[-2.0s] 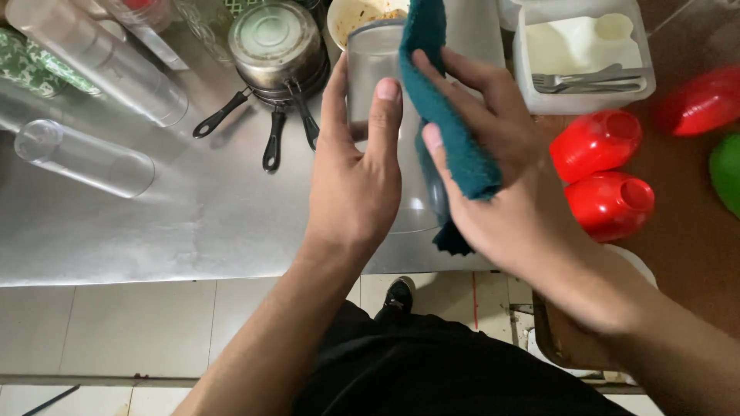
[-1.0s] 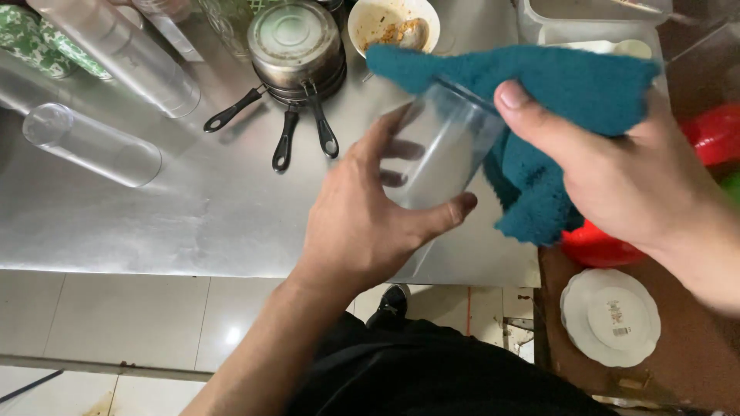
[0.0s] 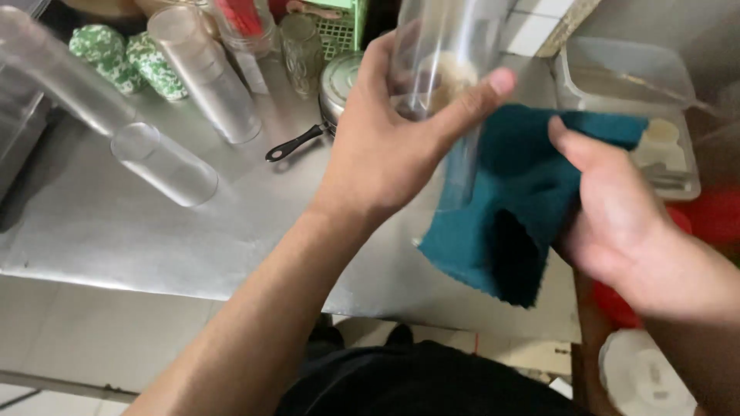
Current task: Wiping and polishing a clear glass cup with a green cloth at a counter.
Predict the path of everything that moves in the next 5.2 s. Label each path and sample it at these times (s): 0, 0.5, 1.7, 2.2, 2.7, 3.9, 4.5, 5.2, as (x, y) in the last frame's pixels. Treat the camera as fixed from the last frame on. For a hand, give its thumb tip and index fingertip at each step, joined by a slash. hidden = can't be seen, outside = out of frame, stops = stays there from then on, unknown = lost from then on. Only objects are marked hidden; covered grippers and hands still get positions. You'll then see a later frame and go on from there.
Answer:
clear tall cup: (445, 87) (402, 84) (408, 158) (372, 146) (431, 174) (571, 158) (572, 169) (556, 182)
teal-green cloth: (518, 191) (443, 175) (381, 212) (360, 176) (397, 199) (630, 206) (608, 212) (634, 240)
left hand: (510, 90)/(419, 27) (438, 86)/(380, 46) (379, 107)/(440, 159) (332, 47)/(399, 98) (390, 48)/(451, 111) (553, 82)/(590, 130) (587, 104)/(576, 138) (546, 112)/(505, 125)
right hand: (561, 119)/(512, 126) (466, 72)/(412, 79) (371, 179)/(382, 162) (313, 179)/(356, 151) (451, 189)/(404, 156) outside/(576, 118) (650, 233)/(584, 221) (720, 257)/(592, 205)

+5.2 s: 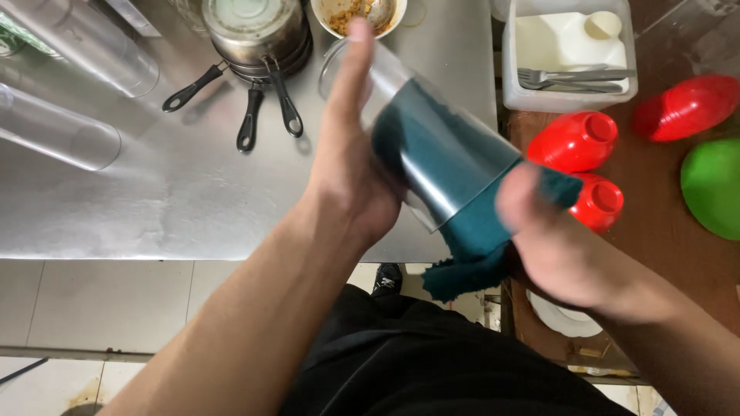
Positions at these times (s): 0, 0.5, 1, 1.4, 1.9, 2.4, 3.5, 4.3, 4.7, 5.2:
clear tall cup: (416, 129) (289, 100) (133, 53) (116, 58) (225, 61) (362, 83) (449, 65) (448, 70) (425, 93) (399, 99)
teal-green cloth: (462, 191) (340, 168) (128, 141) (208, 157) (249, 135) (359, 111) (462, 109) (480, 101) (461, 121) (429, 153)
left hand: (349, 47)/(381, 66) (218, 32)/(334, 70) outside/(199, 50) outside/(190, 55) outside/(280, 24) outside/(391, 34) outside/(426, 24) outside/(466, 23) outside/(449, 58) (360, 10)/(431, 67)
right hand: (509, 206)/(446, 153) (429, 16)/(296, 138) outside/(134, 1) (138, 146)/(211, 163) (176, 153)/(239, 131) (249, 176)/(323, 91) (580, 73)/(481, 58) (419, 224)/(404, 135) (396, 229)/(377, 119) (491, 94)/(379, 137)

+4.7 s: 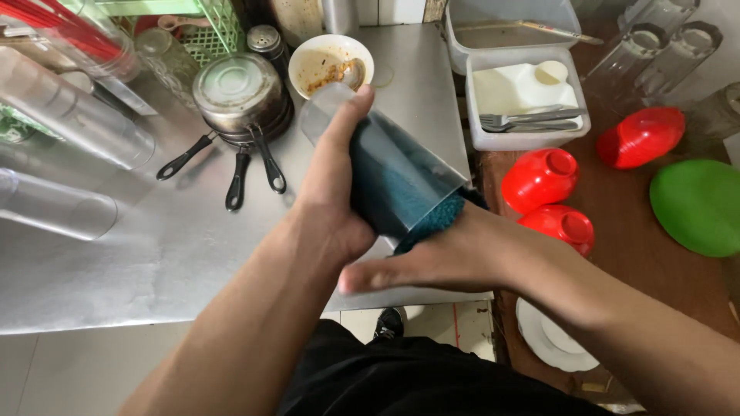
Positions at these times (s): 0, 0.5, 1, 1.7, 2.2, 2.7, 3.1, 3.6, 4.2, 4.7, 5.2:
clear tall cup: (382, 159) (351, 172) (330, 170) (121, 196) (104, 190) (113, 193) (95, 214) (85, 255) (78, 271) (92, 232) (182, 227)
teal-green cloth: (410, 185) (377, 221) (361, 221) (294, 197) outside (15, 230) (191, 219) (210, 181) (130, 206) (120, 196) (296, 190)
left hand: (358, 87)/(400, 126) (302, 108)/(379, 139) (259, 108)/(358, 125) (34, 190)/(136, 173) (24, 169)/(101, 136) (46, 179)/(86, 138) (123, 249)/(55, 141) (108, 313)/(63, 174) (102, 310)/(53, 190) (120, 267)/(47, 153) (204, 256)/(163, 146)
right hand: (357, 295)/(339, 188) (409, 173)/(338, 207) (463, 86)/(316, 146) (305, 140)/(262, 137) outside/(24, 218) outside/(48, 181) (158, 210)/(189, 183) (169, 222)/(213, 169) (87, 233)/(138, 185) (60, 204)/(117, 137) (249, 203)/(280, 191)

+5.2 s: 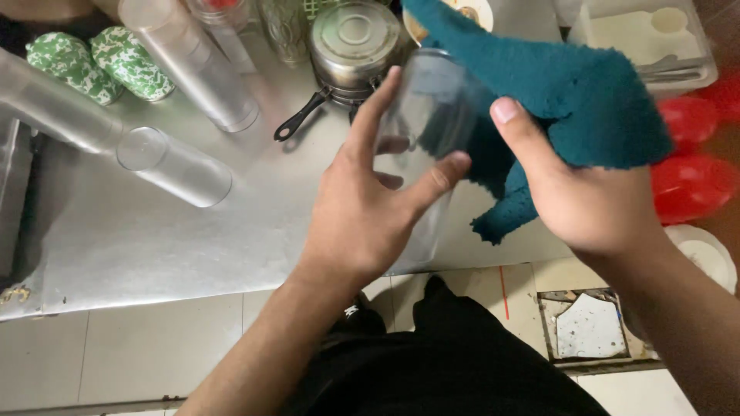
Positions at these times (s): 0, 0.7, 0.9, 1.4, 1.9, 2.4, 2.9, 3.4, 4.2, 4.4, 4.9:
clear tall cup: (419, 150) (529, 82) (572, 73) (568, 75) (561, 66) (534, 60) (502, 77) (410, 93) (326, 119) (334, 116) (276, 126)
teal-green cloth: (553, 104) (646, 110) (659, 86) (624, 121) (646, 73) (632, 107) (594, 106) (519, 104) (388, 150) (363, 138) (374, 147)
left hand: (467, 172)/(388, 69) (580, 51)/(465, 55) (628, 41)/(510, 31) (611, 46)/(501, 26) (602, 37)/(493, 31) (574, 22)/(462, 26) (580, 72)/(431, 83) (466, 84)/(351, 77) (309, 77)/(319, 82) (292, 56)/(313, 47) (226, 72)/(255, 70)
right hand: (498, 121)/(505, 114) (647, 107)/(584, 93) (645, 102)/(574, 115) (629, 84)/(565, 88) outside/(550, 42) (634, 69)/(562, 55) outside/(518, 47) (526, 48)/(461, 71) (369, 80)/(348, 83) (331, 70)/(329, 73) (347, 158)/(366, 169)

